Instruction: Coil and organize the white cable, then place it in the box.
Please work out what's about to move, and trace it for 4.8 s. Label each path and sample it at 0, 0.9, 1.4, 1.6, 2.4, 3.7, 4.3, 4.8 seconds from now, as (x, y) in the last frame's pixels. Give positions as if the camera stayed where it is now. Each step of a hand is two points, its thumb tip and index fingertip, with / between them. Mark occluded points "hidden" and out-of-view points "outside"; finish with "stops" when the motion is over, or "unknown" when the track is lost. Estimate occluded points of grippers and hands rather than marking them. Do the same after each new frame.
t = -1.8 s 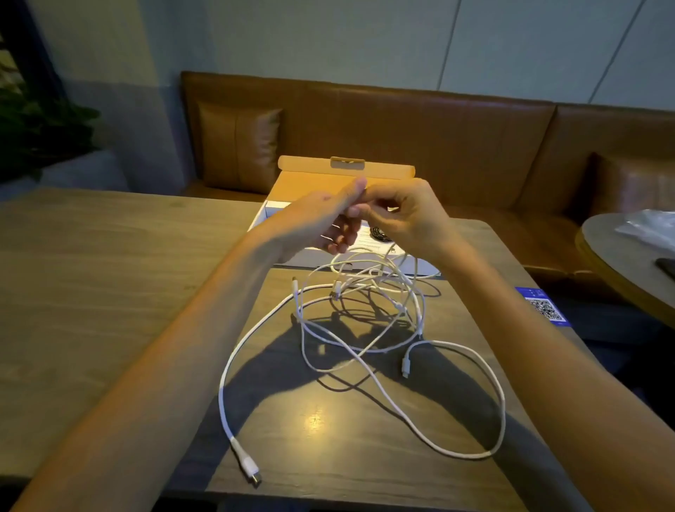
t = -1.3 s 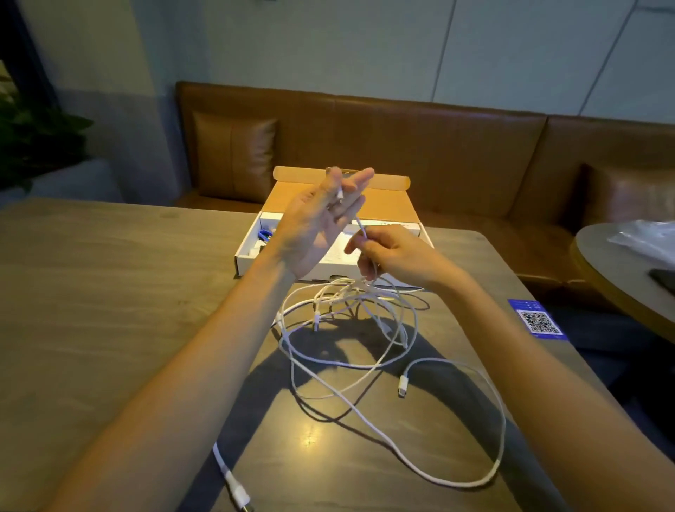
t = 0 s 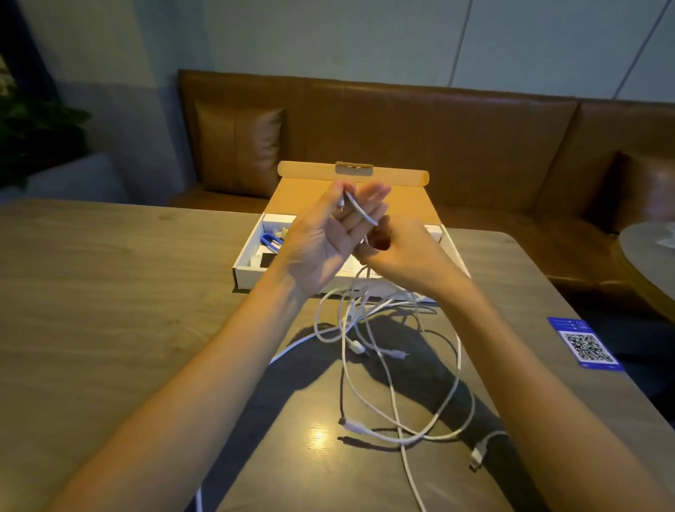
white cable: (364, 214) (363, 234) (364, 215) (360, 215) (343, 248) (345, 214) (357, 185) (337, 251)
white cable: (390, 364) (402, 355) (412, 338) (413, 351) (438, 332) (413, 337) (392, 333) (390, 343)
thick white cable: (353, 322) (356, 322) (360, 316) (356, 329) (385, 330) (385, 332) (366, 328) (385, 328)
left hand: (345, 186)/(360, 192) (355, 201)/(351, 230) (350, 187)/(355, 225) (341, 182)/(360, 200) (375, 242)/(356, 270) (331, 177)/(335, 205) (366, 194)/(377, 177) (377, 269)/(347, 274)
right hand: (357, 246)/(364, 256) (363, 257)/(366, 254) (391, 203)/(388, 225) (366, 238)/(361, 236) (356, 261)/(357, 250) (384, 195)/(378, 210) (346, 265)/(336, 263) (362, 264)/(358, 269)

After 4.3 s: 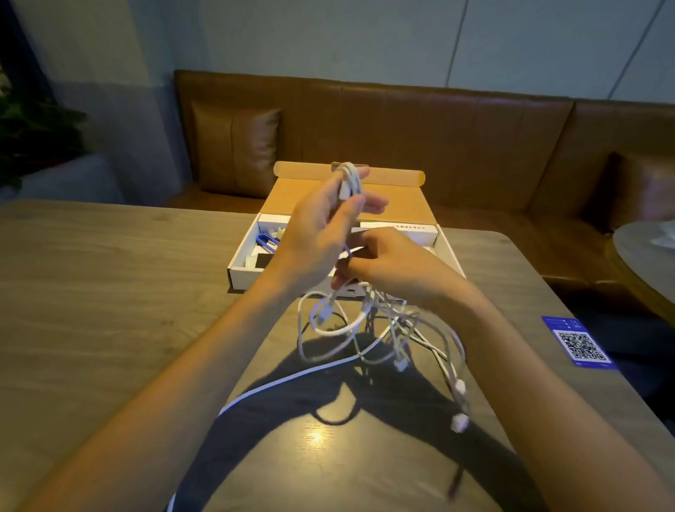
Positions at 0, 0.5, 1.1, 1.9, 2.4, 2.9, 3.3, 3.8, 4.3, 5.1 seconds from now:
white cable: (350, 185) (330, 251) (308, 196) (284, 191) (308, 199) (319, 236) (322, 229) (329, 231) (338, 227) (337, 201)
white cable: (385, 333) (384, 343) (364, 304) (386, 304) (395, 312) (397, 308) (407, 313) (408, 368) (409, 406) (409, 406)
thick white cable: (359, 327) (378, 327) (370, 309) (376, 310) (374, 308) (381, 303) (391, 313) (413, 341) (424, 376) (424, 376)
left hand: (359, 194)/(370, 177) (370, 269)/(341, 274) (321, 174)/(318, 200) (273, 156)/(287, 176) (340, 190)/(339, 222) (376, 258)/(369, 277) (341, 240)/(341, 247) (333, 208)/(324, 236) (330, 187)/(350, 220) (319, 173)/(350, 188)
right hand: (340, 264)/(330, 263) (356, 264)/(352, 269) (372, 251)/(365, 247) (357, 259)/(355, 266) (358, 234)/(355, 239) (375, 214)/(368, 214) (378, 206)/(367, 233) (375, 240)/(350, 235) (382, 205)/(371, 211) (359, 228)/(347, 239)

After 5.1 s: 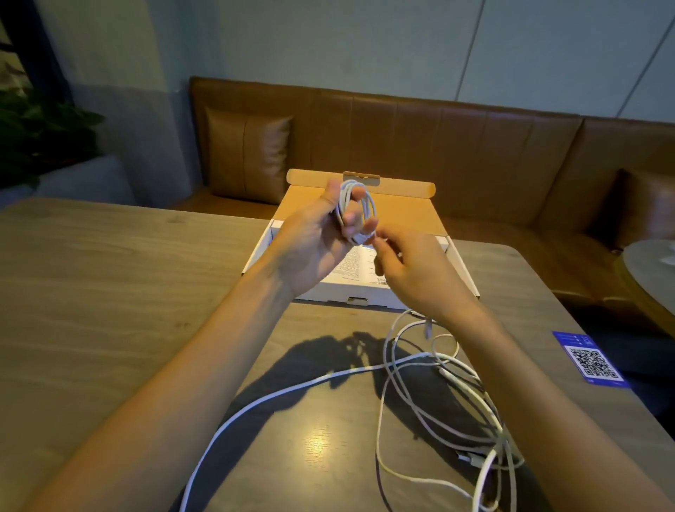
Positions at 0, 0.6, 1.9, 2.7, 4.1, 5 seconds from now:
white cable: (355, 211) (366, 253) (355, 254) (360, 247) (370, 240) (370, 238)
left hand: (341, 183)/(370, 199) (367, 225)/(374, 256) (365, 212)/(368, 247) (358, 206)/(372, 228) (369, 217)/(369, 211) (369, 233)/(366, 217)
right hand: (376, 238)/(364, 248) (382, 233)/(382, 231) (365, 254)/(360, 233) (353, 252)/(369, 211) (384, 228)/(387, 217) (377, 227)/(377, 225)

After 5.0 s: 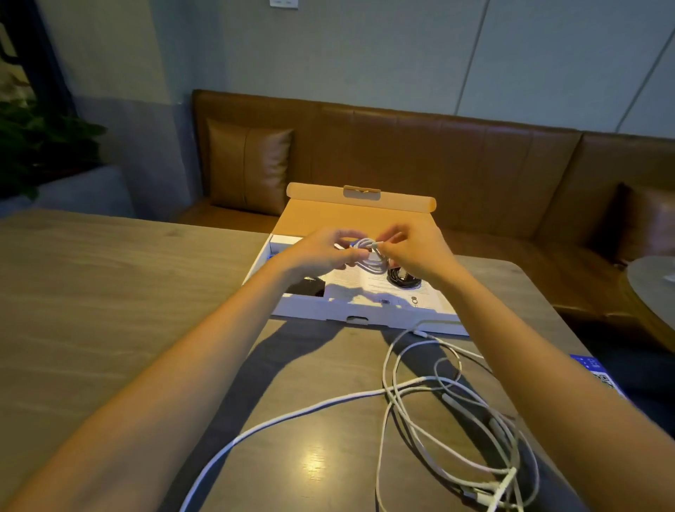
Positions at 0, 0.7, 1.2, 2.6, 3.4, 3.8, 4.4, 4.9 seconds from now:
white cable: (370, 255) (373, 266) (377, 272) stops
left hand: (370, 251)/(367, 234) (373, 273)/(369, 251) (368, 270)/(367, 262) (366, 278)/(367, 269) (378, 281)/(370, 274) (375, 282)/(375, 267) (387, 269)/(383, 261) (412, 318)/(406, 323)
right hand: (377, 244)/(378, 242) (382, 260)/(379, 258) (386, 261)/(382, 263) (385, 270)/(390, 271) (385, 261)/(389, 266) (382, 266)/(384, 263) (404, 253)/(395, 256) (415, 313)/(418, 315)

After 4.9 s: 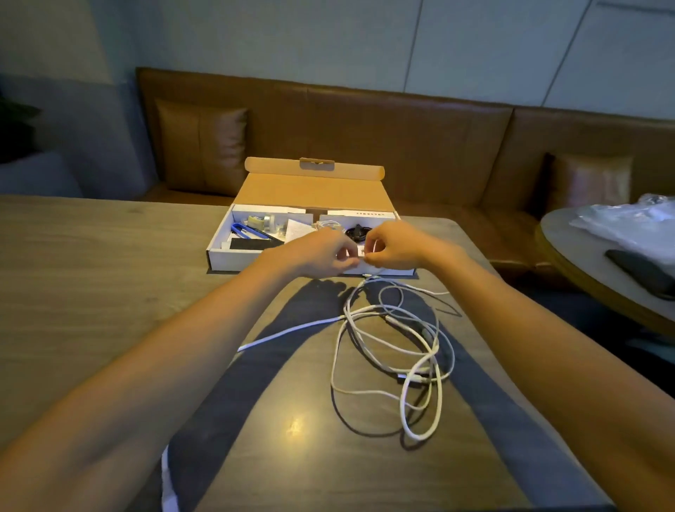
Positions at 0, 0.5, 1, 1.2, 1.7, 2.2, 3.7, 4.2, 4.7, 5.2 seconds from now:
white cable: (380, 343) (380, 335) (377, 328) (366, 304) (345, 233) (317, 229) (280, 196) (315, 192) (310, 211) (305, 177)
thick white cable: (395, 343) (395, 343) (395, 343) (395, 343) (383, 344) (388, 343) (372, 333) (372, 332) (358, 313) (334, 316)
left hand: (360, 260)/(356, 265) (359, 306)/(362, 280) (348, 278)/(349, 278) (338, 223)/(342, 247) (317, 189)/(323, 202) (302, 217)/(308, 230) (279, 167)/(295, 175) (301, 168)/(322, 175) (311, 200)/(314, 226) (306, 169)/(321, 171)
right hand: (363, 256)/(366, 259) (390, 274)/(397, 290) (372, 274)/(376, 275) (363, 242)/(358, 234) (341, 220)/(335, 230) (308, 228)/(309, 237) (301, 244)/(300, 260) (334, 200)/(324, 222) (320, 206)/(325, 213) (307, 235)/(298, 249)

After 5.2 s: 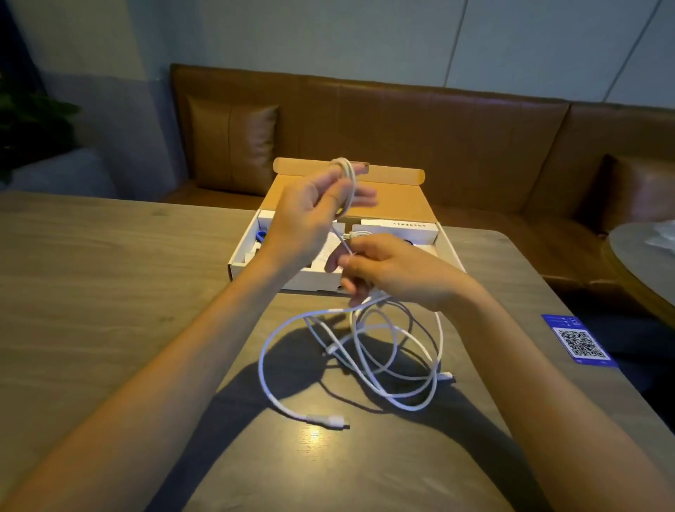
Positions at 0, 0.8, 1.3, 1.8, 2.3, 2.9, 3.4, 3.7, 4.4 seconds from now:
white cable: (344, 190) (357, 224) (356, 226) (363, 233) (355, 223) (358, 229) (361, 229) (359, 223) (358, 233)
thick white cable: (369, 354) (380, 342) stops
left hand: (344, 179)/(363, 181) (350, 179)/(365, 211) (348, 187)/(361, 208) (356, 191)/(364, 207) (353, 184)/(354, 199) (361, 192)/(362, 207) (353, 194)/(368, 208) (348, 192)/(359, 192) (351, 207)/(354, 197)
right hand: (342, 258)/(330, 273) (377, 194)/(375, 195) (380, 204)/(366, 201) (380, 206)/(372, 205) (371, 199)/(365, 203) (372, 218)/(363, 207) (362, 212)/(360, 194) (371, 202)/(367, 189) (366, 211)/(376, 200)

